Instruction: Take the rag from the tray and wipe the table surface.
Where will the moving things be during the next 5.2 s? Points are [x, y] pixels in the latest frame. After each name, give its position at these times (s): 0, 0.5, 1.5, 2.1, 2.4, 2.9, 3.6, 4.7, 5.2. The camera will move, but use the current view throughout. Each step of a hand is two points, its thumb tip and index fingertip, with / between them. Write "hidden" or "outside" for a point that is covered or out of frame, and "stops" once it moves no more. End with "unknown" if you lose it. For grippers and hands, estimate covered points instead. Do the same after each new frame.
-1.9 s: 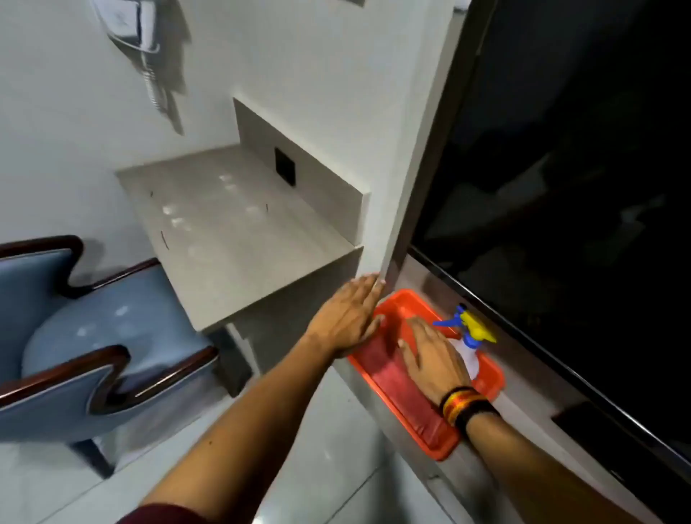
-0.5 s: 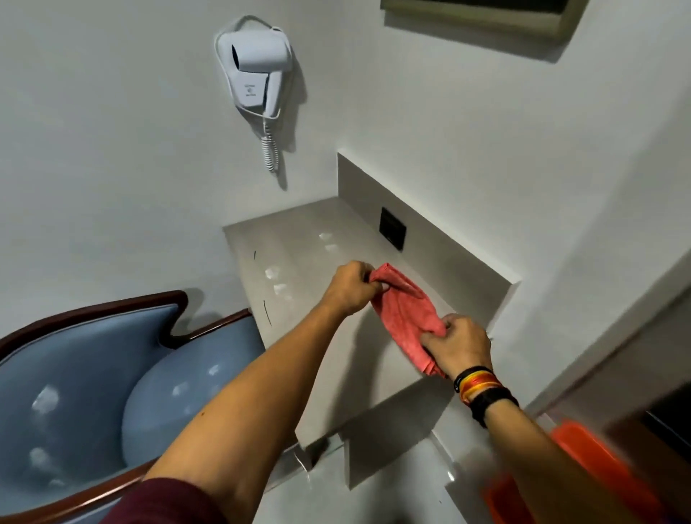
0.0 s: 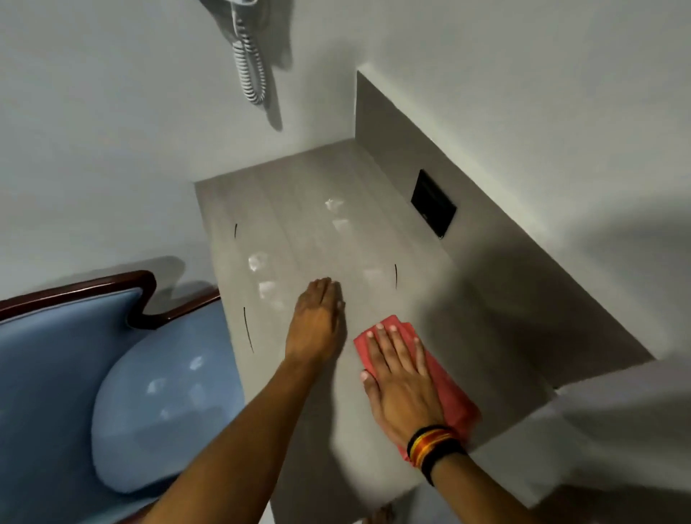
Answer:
red cleaning rag: [419, 384] [418, 306] [382, 244] [354, 227] [350, 204] [404, 224] [361, 269] [240, 238] [235, 248]
left hand: [338, 304]/[333, 284] [324, 284]/[314, 262] [325, 274]/[315, 250] [325, 275]/[315, 250] [326, 275]/[317, 249] [326, 277]/[318, 251] [345, 261]/[342, 235] [244, 224]/[231, 210] [243, 234]/[231, 219]
right hand: [366, 371]/[373, 332] [391, 292]/[397, 270] [355, 238]/[354, 219] [329, 230]/[324, 213] [324, 204]/[321, 191] [380, 213]/[386, 200] [390, 245]/[390, 236] [380, 250]/[387, 231] [381, 249]/[388, 229]

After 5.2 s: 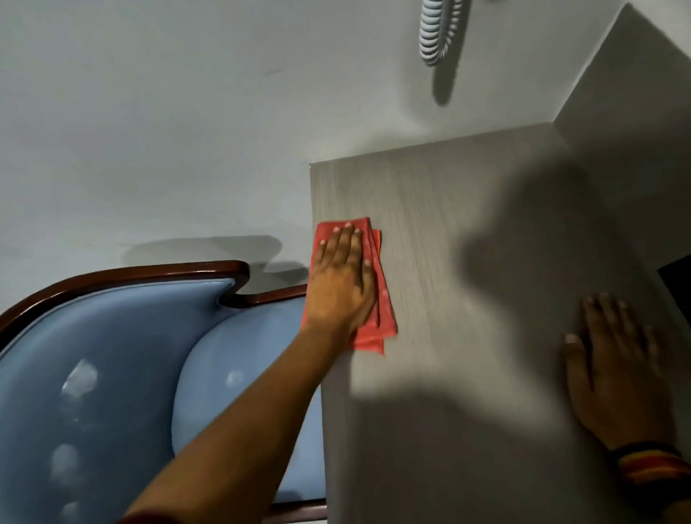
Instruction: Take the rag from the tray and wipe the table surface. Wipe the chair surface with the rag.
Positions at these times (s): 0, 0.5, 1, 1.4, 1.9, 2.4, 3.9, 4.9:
red cleaning rag: [352, 285] [344, 245] [371, 516] [377, 352] [375, 399] [357, 214] outside [266, 360]
left hand: [364, 262]/[351, 231] [359, 223]/[345, 197] [395, 516]/[372, 451] [395, 344]/[372, 302] [393, 378]/[378, 330] [371, 202]/[354, 177] outside [200, 368]/[201, 347]
right hand: [576, 340]/[593, 304] [529, 290]/[543, 259] [530, 292]/[545, 259] [531, 294]/[547, 262] [531, 290]/[544, 258] [529, 290]/[542, 257] outside [247, 347]/[256, 323]

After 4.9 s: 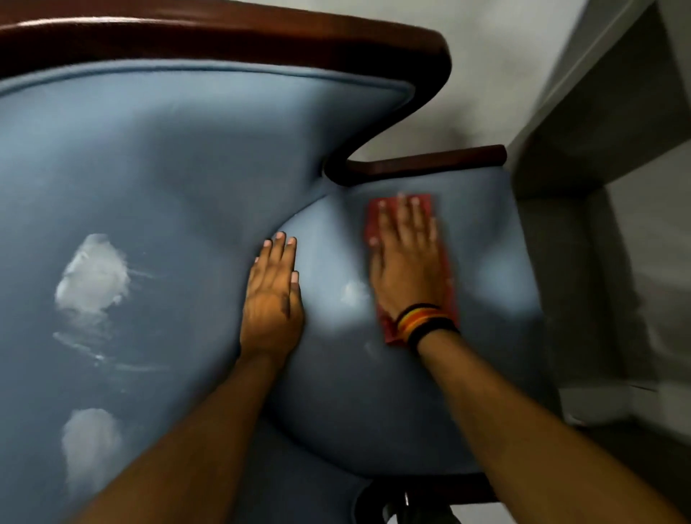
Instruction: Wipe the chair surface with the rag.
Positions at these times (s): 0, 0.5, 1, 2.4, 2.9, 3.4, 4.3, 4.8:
red cleaning rag: [410, 268] [498, 320] [492, 308] [510, 380] [332, 356] [6, 313] outside [181, 190]
left hand: [290, 275]/[287, 241] [291, 273]/[289, 239] [290, 274]/[288, 239] [295, 287]/[285, 244] outside outside outside outside
right hand: [377, 245]/[388, 205] [486, 287]/[500, 253] [489, 270]/[507, 240] [533, 325]/[524, 296] unknown

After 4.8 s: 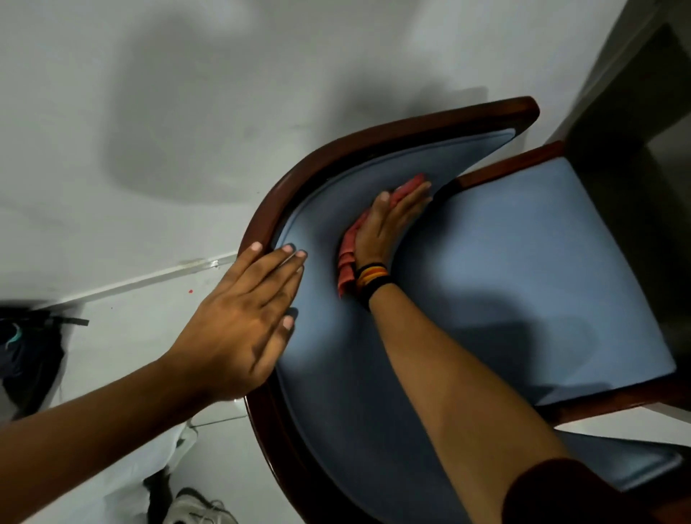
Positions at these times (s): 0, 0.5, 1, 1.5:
red cleaning rag: [367, 229] [393, 406] [533, 457] outside
left hand: [292, 312]/[301, 262] [295, 316]/[298, 263] [296, 317]/[301, 262] outside
right hand: [383, 195]/[418, 192] [380, 345]/[386, 342] [481, 413]/[477, 408] outside/[679, 370]

